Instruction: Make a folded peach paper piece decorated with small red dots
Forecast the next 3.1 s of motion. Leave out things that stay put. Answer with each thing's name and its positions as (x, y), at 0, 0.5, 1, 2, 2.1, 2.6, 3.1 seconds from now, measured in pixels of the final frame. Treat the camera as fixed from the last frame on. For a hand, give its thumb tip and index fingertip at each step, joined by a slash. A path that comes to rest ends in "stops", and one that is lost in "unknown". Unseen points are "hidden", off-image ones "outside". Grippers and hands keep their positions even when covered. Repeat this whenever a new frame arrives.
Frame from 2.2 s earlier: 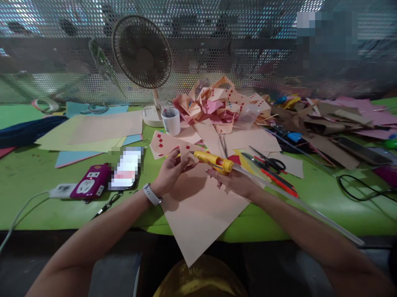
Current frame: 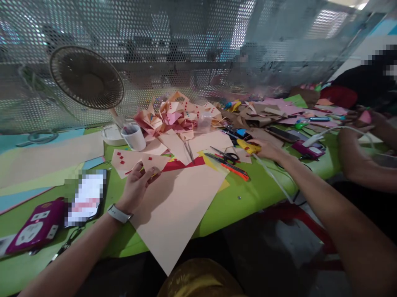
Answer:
metal tweezers: (188, 150) (188, 150) (188, 150) (186, 154) (187, 148) (194, 142) (192, 143)
left hand: (157, 167)/(153, 165) (153, 166)/(151, 161) (149, 166)/(146, 160) (151, 166)/(149, 162) (151, 166)/(149, 161) (151, 166)/(149, 161) (151, 166)/(146, 163)
right hand: (249, 154)/(247, 144) (255, 153)/(249, 146) (194, 162)/(194, 165) (182, 158)/(185, 161) (180, 150)/(185, 156) (187, 140)/(189, 146) (186, 141)/(187, 147)

